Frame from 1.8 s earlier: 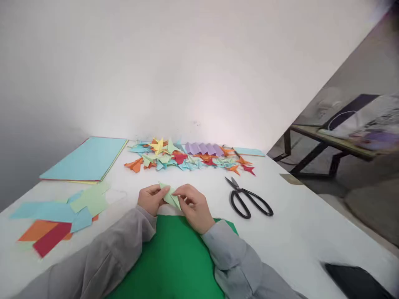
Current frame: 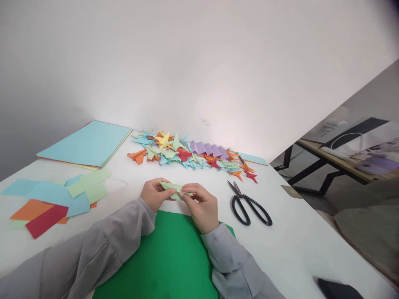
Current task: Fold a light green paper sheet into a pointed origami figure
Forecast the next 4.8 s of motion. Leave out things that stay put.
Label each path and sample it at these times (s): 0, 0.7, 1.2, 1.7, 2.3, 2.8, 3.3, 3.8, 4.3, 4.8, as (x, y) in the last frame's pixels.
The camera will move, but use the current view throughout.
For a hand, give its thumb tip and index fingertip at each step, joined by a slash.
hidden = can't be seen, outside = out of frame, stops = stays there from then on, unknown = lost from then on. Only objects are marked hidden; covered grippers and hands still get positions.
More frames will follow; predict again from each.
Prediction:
light green folded origami paper: (175, 189) (177, 194) (176, 193) (176, 192) (177, 193) (177, 193) (177, 193) (176, 194) (176, 196) (178, 199)
left hand: (180, 189)/(173, 187) (183, 197)/(176, 193) (182, 195)/(173, 192) (183, 192)/(174, 191) (182, 194)/(173, 193) (181, 194)/(172, 194) (180, 194)/(172, 194) (180, 194)/(172, 194) (182, 198)/(172, 195) (184, 200)/(177, 187)
right hand: (181, 192)/(181, 192) (182, 188)/(186, 191) (181, 189)/(183, 194) (181, 188)/(182, 197) (181, 187)/(181, 194) (182, 188)/(180, 196) (181, 187)/(182, 196) (179, 189)/(186, 198) (177, 191)/(185, 202) (179, 192)/(181, 207)

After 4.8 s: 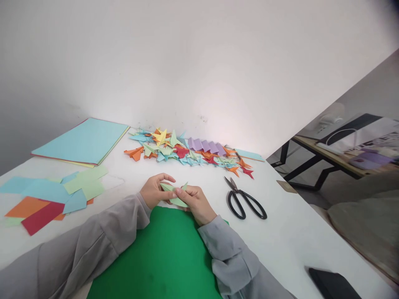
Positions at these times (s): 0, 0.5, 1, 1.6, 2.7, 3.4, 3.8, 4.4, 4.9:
light green folded origami paper: (175, 194) (177, 194) (176, 194) (175, 195) (173, 195) (175, 196) (176, 195) (173, 186) (172, 186)
left hand: (181, 195)/(174, 183) (180, 189)/(176, 183) (180, 193)/(176, 182) (179, 194)/(173, 181) (180, 195)/(171, 182) (180, 196)/(175, 182) (182, 197)/(177, 183) (178, 187)/(169, 176) (177, 182)/(169, 177)
right hand: (176, 188)/(178, 202) (180, 183)/(184, 202) (177, 185)/(184, 200) (177, 185)/(182, 199) (175, 187)/(181, 200) (174, 188)/(180, 203) (181, 180)/(183, 203) (175, 187)/(176, 201) (172, 190)/(174, 201)

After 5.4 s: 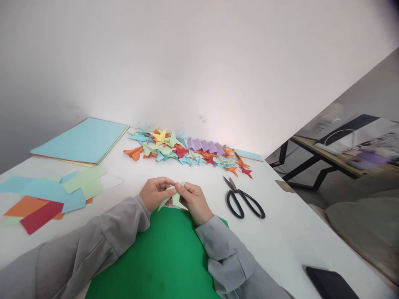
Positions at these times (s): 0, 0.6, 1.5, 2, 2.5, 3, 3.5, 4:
light green folded origami paper: (175, 198) (179, 190) (181, 192) (183, 192) (178, 193) stops
left hand: (182, 190)/(178, 185) (176, 190)/(173, 177) (175, 193)/(180, 188) (177, 189)/(180, 190) (175, 183)/(170, 186) stops
right hand: (176, 182)/(180, 197) (179, 180)/(182, 191) (179, 182)/(183, 191) (178, 185)/(180, 194) (175, 189)/(178, 193) (172, 191)/(174, 195) stops

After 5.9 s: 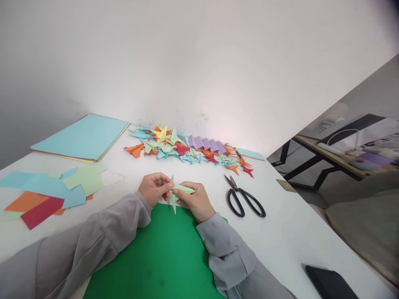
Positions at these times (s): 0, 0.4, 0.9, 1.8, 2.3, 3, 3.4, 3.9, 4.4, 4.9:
left hand: (180, 185)/(170, 185) (179, 183)/(172, 181) (178, 182)/(172, 181) (177, 184)/(171, 179) (179, 183)/(171, 180) (179, 184)/(177, 186) (178, 181)/(176, 183) (176, 177)/(172, 189) (174, 173)/(173, 179) (178, 185)/(172, 181)

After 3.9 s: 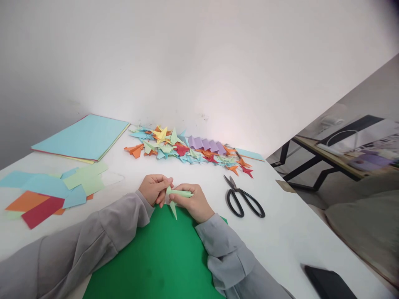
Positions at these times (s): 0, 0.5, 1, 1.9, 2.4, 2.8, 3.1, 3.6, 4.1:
light green folded origami paper: (173, 194) (176, 193) (177, 190) (179, 185) (180, 185) (178, 181) (176, 179) (177, 190) (184, 191)
left hand: (176, 177)/(172, 189) (174, 173)/(173, 179) (178, 184)/(172, 181) (179, 186)/(175, 179) (181, 193)/(176, 184) (179, 187)/(173, 178) (178, 185)/(171, 180) (180, 186)/(176, 186) (182, 193)/(180, 193)
right hand: (170, 195)/(171, 197) (171, 193)/(175, 196) (174, 188)/(177, 191) (181, 181)/(180, 184) (176, 187)/(178, 187) (182, 181)/(182, 179) (183, 178)/(182, 182) (183, 178)/(182, 190) (189, 174)/(187, 187)

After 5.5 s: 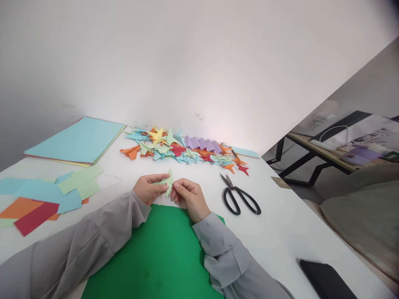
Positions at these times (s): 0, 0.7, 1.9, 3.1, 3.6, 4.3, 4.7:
left hand: (172, 186)/(169, 176) (172, 184)/(170, 176) (174, 187)/(172, 179) (174, 187)/(173, 181) (175, 191)/(173, 186) (172, 182)/(170, 184) (173, 180)/(171, 183)

